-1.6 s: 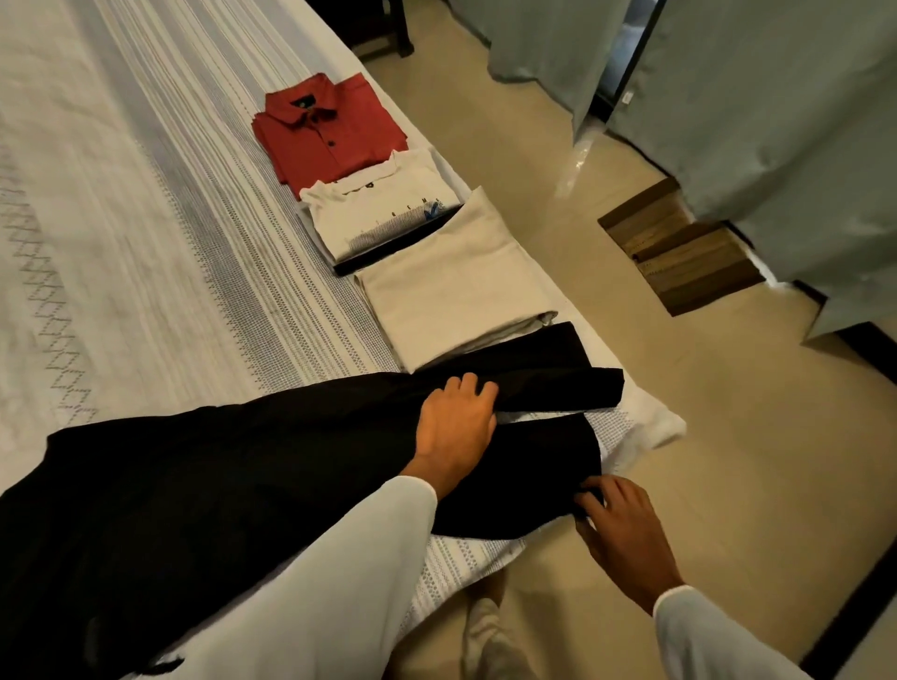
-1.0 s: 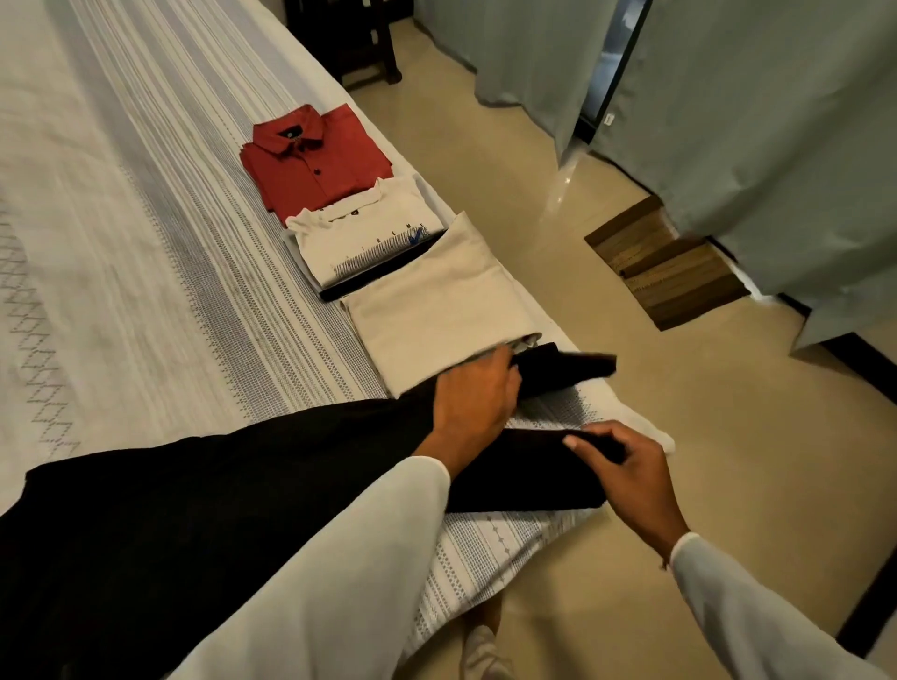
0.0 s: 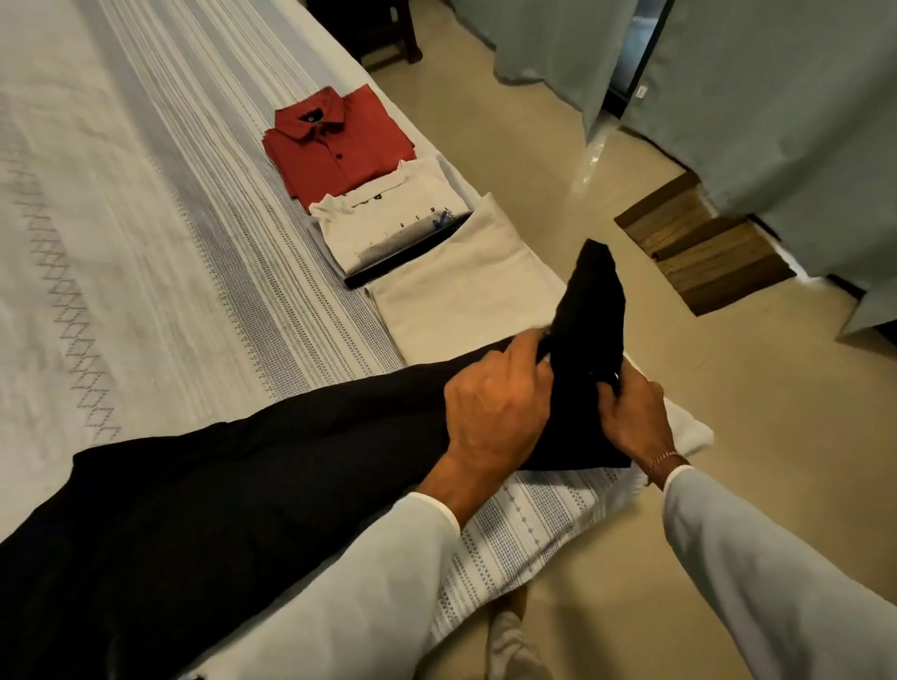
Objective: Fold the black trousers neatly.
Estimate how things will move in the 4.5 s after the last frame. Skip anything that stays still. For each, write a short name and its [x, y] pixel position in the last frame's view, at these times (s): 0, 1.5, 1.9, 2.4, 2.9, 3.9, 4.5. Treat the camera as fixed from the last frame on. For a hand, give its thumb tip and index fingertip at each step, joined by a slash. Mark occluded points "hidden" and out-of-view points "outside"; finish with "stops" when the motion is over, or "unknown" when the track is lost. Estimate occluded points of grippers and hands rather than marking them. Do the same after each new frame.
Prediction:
black trousers: [245, 505] [234, 535] [235, 538] [231, 640] [199, 658] [248, 591] [271, 592]
left hand: [537, 339]/[528, 334] [65, 664]/[119, 653] outside outside [232, 596]/[225, 592] [475, 458]/[457, 440] [526, 410]/[528, 410]
right hand: [602, 381]/[598, 366] [363, 474]/[379, 479] [335, 475]/[371, 470] [405, 538]/[459, 534] [490, 487]/[509, 466] [618, 437]/[620, 434] [598, 406]/[580, 405]

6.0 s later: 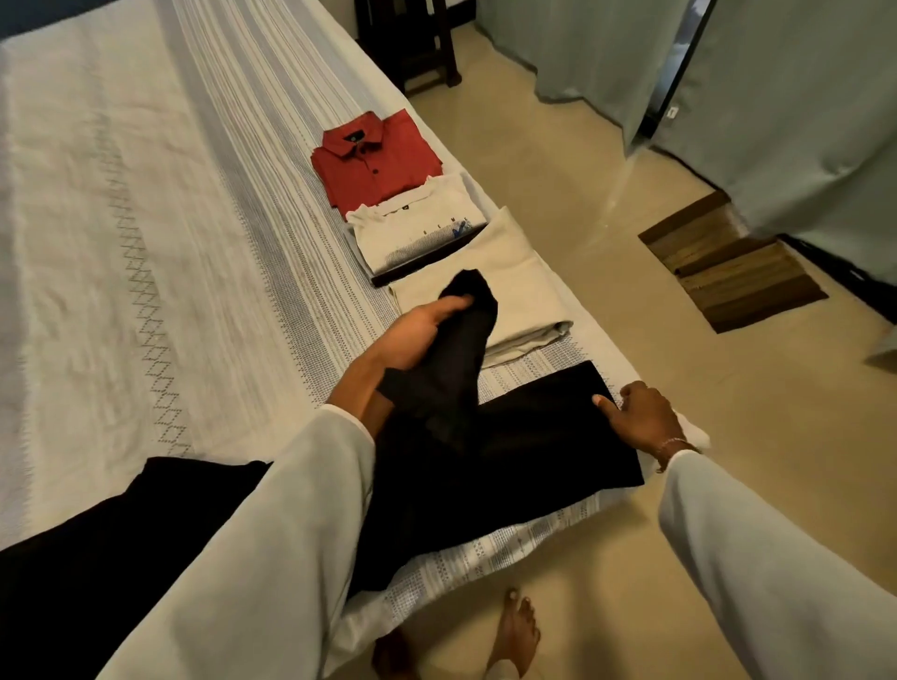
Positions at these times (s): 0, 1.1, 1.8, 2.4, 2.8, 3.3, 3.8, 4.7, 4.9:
black trousers: [231, 526] [311, 517] [314, 532] [172, 575] [182, 590] [195, 582] [301, 535] [227, 570] [227, 569]
left hand: [462, 304]/[479, 316] [559, 432]/[537, 409] [512, 451]/[496, 406] [314, 479]/[332, 472] [290, 523]/[262, 503] [340, 579]/[300, 491] [450, 533]/[403, 447] [264, 507]/[288, 501] [259, 505]/[269, 499]
right hand: [592, 397]/[621, 402] [593, 365]/[594, 366] [594, 398]/[588, 386] [326, 481]/[329, 461] [317, 569]/[352, 473] [405, 465]/[425, 473] [507, 390]/[522, 379] [276, 553]/[300, 496] [271, 606]/[289, 494]

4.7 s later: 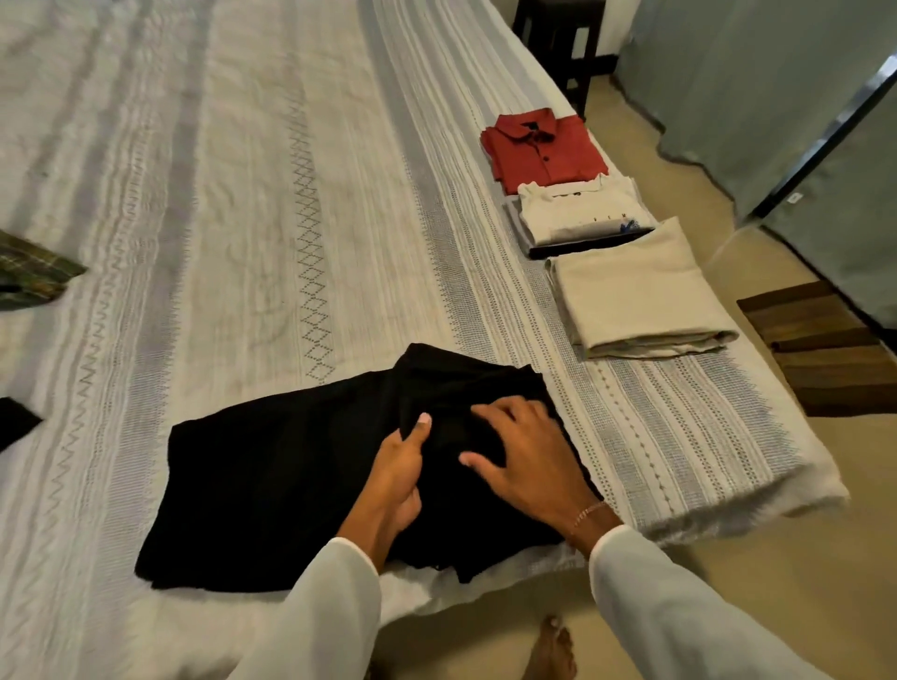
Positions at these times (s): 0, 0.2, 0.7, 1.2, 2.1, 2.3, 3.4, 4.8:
black trousers: [367, 470] [358, 472] [365, 473] [365, 473] [294, 469] [264, 478] [279, 489] [672, 240]
left hand: [429, 415]/[445, 419] [414, 415]/[414, 416] [464, 455]/[457, 417] [489, 503]/[458, 414] [245, 419]/[269, 413] [187, 434]/[206, 428] [191, 425]/[198, 450] [602, 235]/[568, 253]
right hand: [458, 453]/[473, 412] [434, 508]/[454, 410] [449, 469]/[468, 407] [499, 446]/[549, 393] [250, 464]/[251, 421] [178, 511]/[243, 415] [329, 441]/[381, 449] [685, 237]/[705, 213]

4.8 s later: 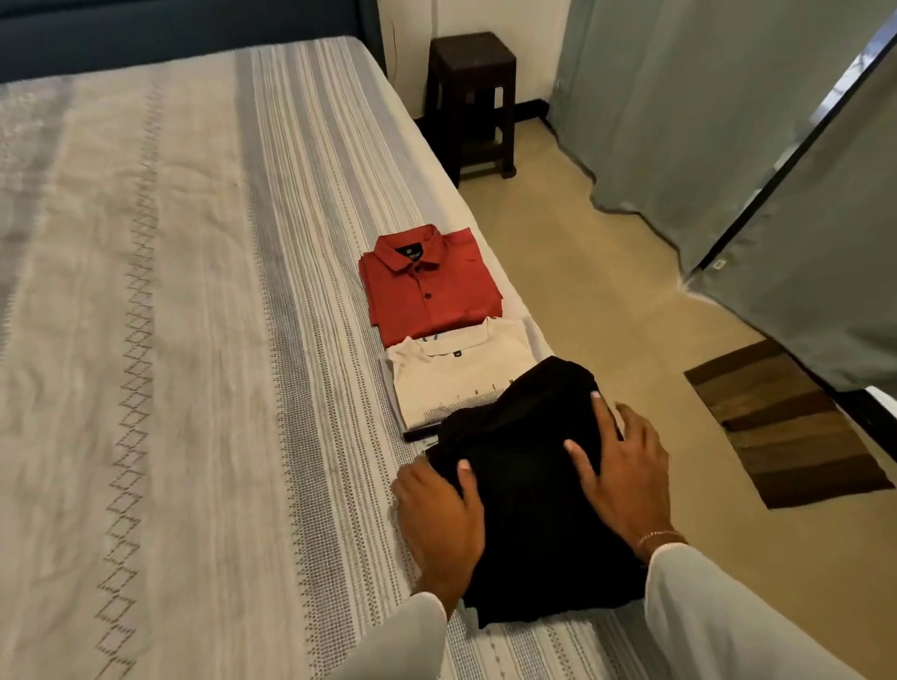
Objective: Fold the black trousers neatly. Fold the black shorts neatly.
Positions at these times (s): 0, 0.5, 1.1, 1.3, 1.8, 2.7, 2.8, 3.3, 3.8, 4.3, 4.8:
left hand: [462, 460]/[433, 466] [552, 546]/[504, 436] [441, 566]/[386, 434] [306, 603]/[235, 450] outside outside outside outside unknown
right hand: [571, 442]/[596, 400] [516, 474]/[534, 416] [414, 469]/[430, 405] [269, 500]/[289, 422] outside outside outside outside unknown

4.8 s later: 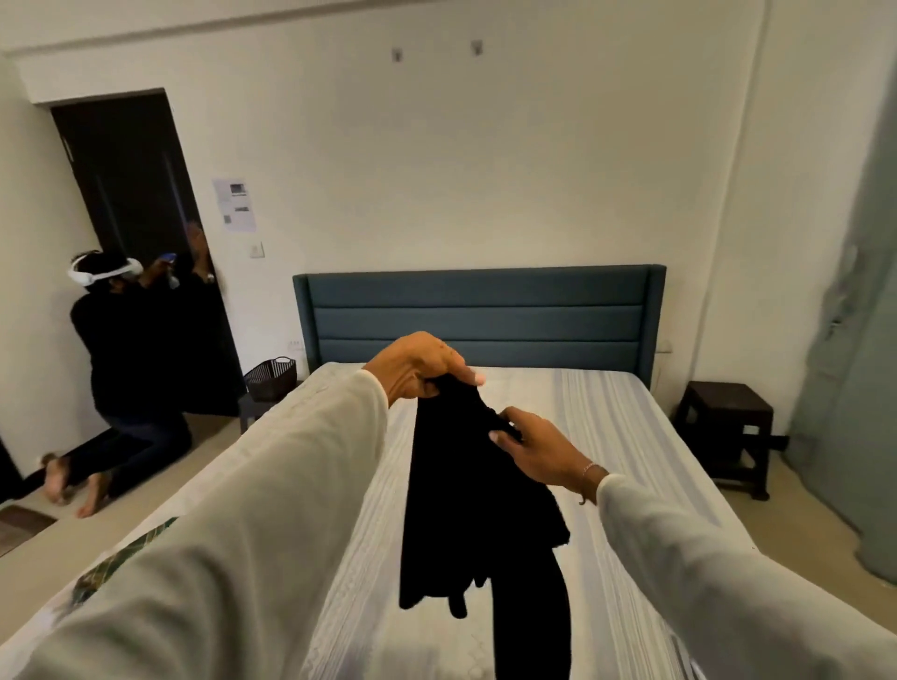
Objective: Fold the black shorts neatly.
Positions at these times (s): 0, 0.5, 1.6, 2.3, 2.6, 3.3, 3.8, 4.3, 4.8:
black shorts: [476, 519] [522, 485] [525, 446] [537, 448] [524, 457] [513, 465] [474, 444] [499, 495] [559, 536]
left hand: [480, 384]/[466, 372] [448, 326]/[432, 343] [443, 296]/[411, 317] [421, 291]/[416, 273] [429, 299]/[422, 299] [465, 276]/[462, 264] [453, 288]/[451, 279] [452, 340]/[454, 356] [497, 422]/[507, 428]
right hand: [491, 435]/[494, 435] [549, 400]/[555, 356] [652, 312]/[666, 328] [660, 303]/[676, 278] [657, 338]/[650, 328] [567, 400]/[574, 352] [497, 380]/[504, 379] [533, 379]/[531, 379] [563, 402]/[573, 402]

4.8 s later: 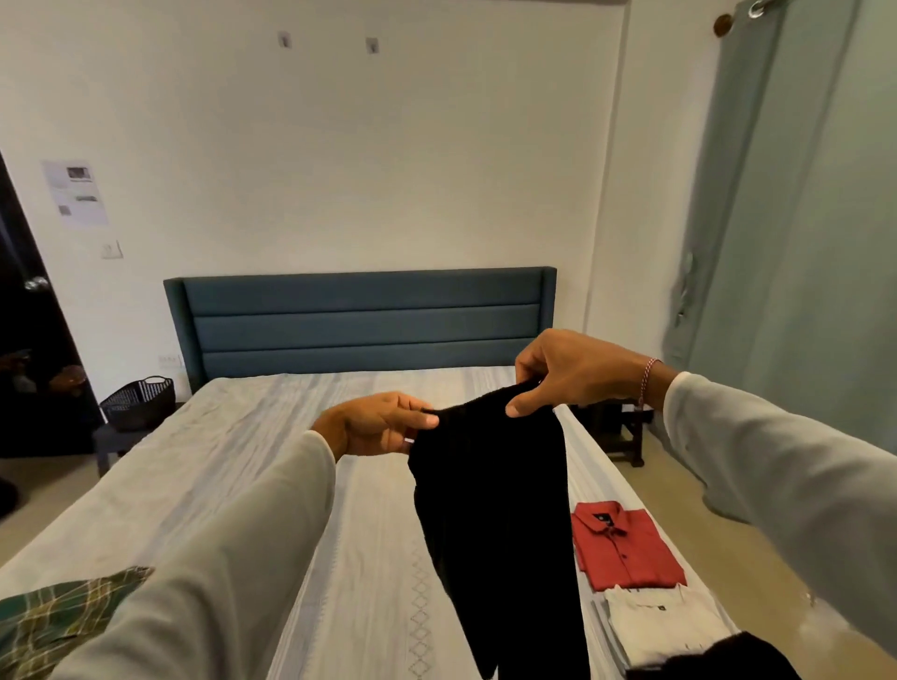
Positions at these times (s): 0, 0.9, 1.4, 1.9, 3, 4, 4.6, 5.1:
black shorts: [502, 533] [492, 509] [491, 470] [509, 460] [395, 461] [355, 517] outside outside
left hand: [441, 426]/[448, 432] [469, 391]/[472, 382] [445, 358]/[467, 333] [501, 321]/[484, 331] [436, 283]/[398, 294] [293, 389]/[263, 403] [344, 619]/[345, 623] outside
right hand: [509, 399]/[518, 398] [579, 411]/[589, 405] [537, 346]/[541, 318] [510, 305]/[523, 282] [449, 518]/[457, 519] [486, 467]/[483, 457] [522, 556]/[536, 552] outside

